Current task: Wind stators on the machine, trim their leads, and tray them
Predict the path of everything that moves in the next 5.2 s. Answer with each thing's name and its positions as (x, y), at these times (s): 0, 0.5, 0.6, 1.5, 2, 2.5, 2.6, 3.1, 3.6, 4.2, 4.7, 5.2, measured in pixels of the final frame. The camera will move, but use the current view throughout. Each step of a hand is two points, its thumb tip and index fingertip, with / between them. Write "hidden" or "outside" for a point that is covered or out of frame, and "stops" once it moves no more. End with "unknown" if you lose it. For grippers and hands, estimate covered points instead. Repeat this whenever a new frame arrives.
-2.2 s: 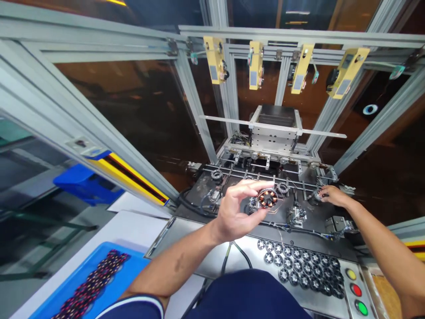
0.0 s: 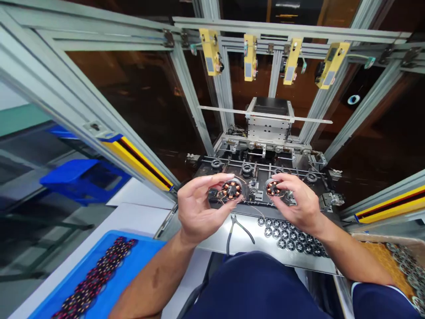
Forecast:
copper-wound stator: (231, 190) (193, 235) (193, 237) (197, 231) stops
copper-wound stator: (273, 188) (224, 233) (218, 236) (207, 227) stops
bare stator core: (268, 232) (268, 232) (268, 232) (267, 231) (255, 231) (218, 208) (220, 208) (221, 205) (215, 213) (214, 163) stops
left hand: (241, 198)/(212, 178) (201, 231)/(190, 224) (199, 233)/(193, 227) (218, 245)/(216, 237) (225, 228)/(224, 221) (210, 210)/(217, 197) (212, 209)/(217, 201) (218, 208)/(221, 198) (211, 215)/(220, 204) (186, 230)/(183, 227) (189, 231)/(183, 228) (190, 229)/(185, 227)
right hand: (274, 195)/(274, 187) (220, 237)/(221, 235) (212, 241)/(215, 236) (269, 239)/(268, 236) (251, 232)/(250, 232) (219, 216)/(213, 201) (223, 213)/(215, 202) (226, 213)/(219, 202) (215, 210)/(218, 228) (210, 164)/(210, 161) stops

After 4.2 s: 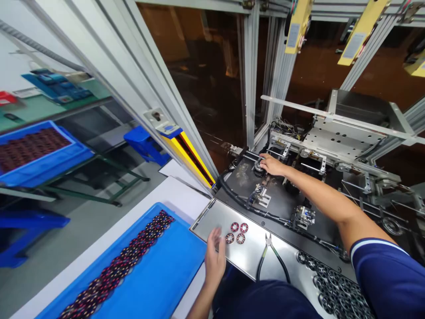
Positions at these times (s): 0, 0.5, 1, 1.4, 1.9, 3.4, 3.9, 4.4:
bare stator core: hidden hidden hidden (331, 294) (326, 292) outside (311, 311) (302, 225)
left hand: (222, 237)/(217, 228) (223, 238)/(217, 229) (225, 238)/(219, 230) (223, 252)/(218, 241) (268, 276)/(264, 258) (286, 307)/(284, 285) (298, 310)/(292, 271) (270, 280)/(264, 251)
right hand: (256, 167)/(255, 162) (254, 167)/(254, 163) (256, 167)/(257, 163) (300, 203)/(293, 194) (319, 295)/(317, 294) (294, 313)/(295, 312) (311, 311)/(301, 312) (299, 225)/(295, 231)

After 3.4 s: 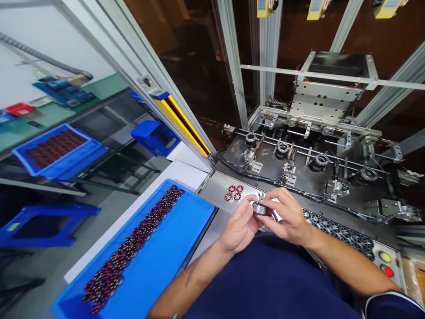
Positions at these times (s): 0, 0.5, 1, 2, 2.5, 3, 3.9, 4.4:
bare stator core: (260, 208) (267, 202) (272, 164) (281, 152) (283, 148) stops
bare stator core: hidden hidden (308, 234) (308, 234) (308, 234) (310, 235) (261, 203) (260, 203)
left hand: (253, 204)/(258, 202) (264, 210)/(266, 196) (250, 204)/(249, 192) (246, 202)/(243, 200) (250, 207)/(249, 203) (269, 219)/(268, 214) (256, 204)/(262, 192) (256, 207)/(257, 193)
right hand: (262, 213)/(258, 204) (272, 208)/(264, 207) (275, 169)/(273, 174) unknown

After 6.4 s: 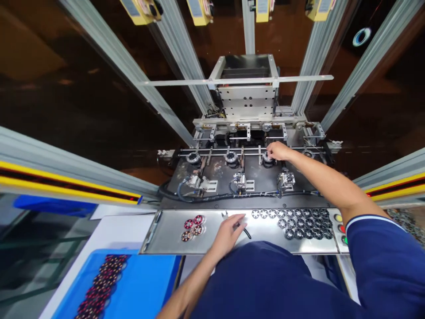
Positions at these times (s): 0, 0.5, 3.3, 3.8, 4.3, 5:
bare stator core: (256, 214) (249, 215) (306, 157) (307, 155) hidden hidden
left hand: (246, 226)/(247, 219) (254, 221)/(251, 218) unknown

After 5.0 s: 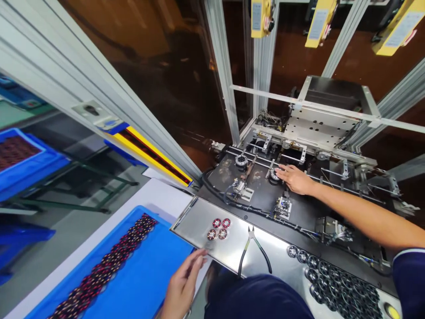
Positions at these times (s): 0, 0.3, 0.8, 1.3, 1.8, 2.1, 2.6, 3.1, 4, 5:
left hand: (203, 258)/(205, 250) (206, 248)/(210, 242) (205, 240)/(203, 230) (217, 228)/(206, 215) (219, 229)/(207, 216) (220, 229)/(211, 217) stops
right hand: (287, 181)/(275, 176) (261, 168)/(251, 161) (251, 161)/(240, 147) outside outside outside outside outside stops

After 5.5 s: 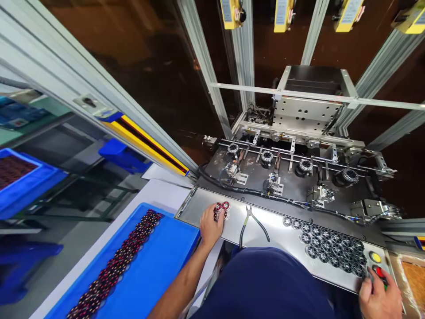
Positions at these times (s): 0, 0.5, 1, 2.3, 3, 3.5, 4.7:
right hand: (365, 279)/(369, 264) (366, 278)/(366, 266) (366, 278)/(367, 269) (365, 279)/(365, 269) (366, 279)/(366, 268) (366, 279)/(368, 264) (367, 284)/(375, 272)

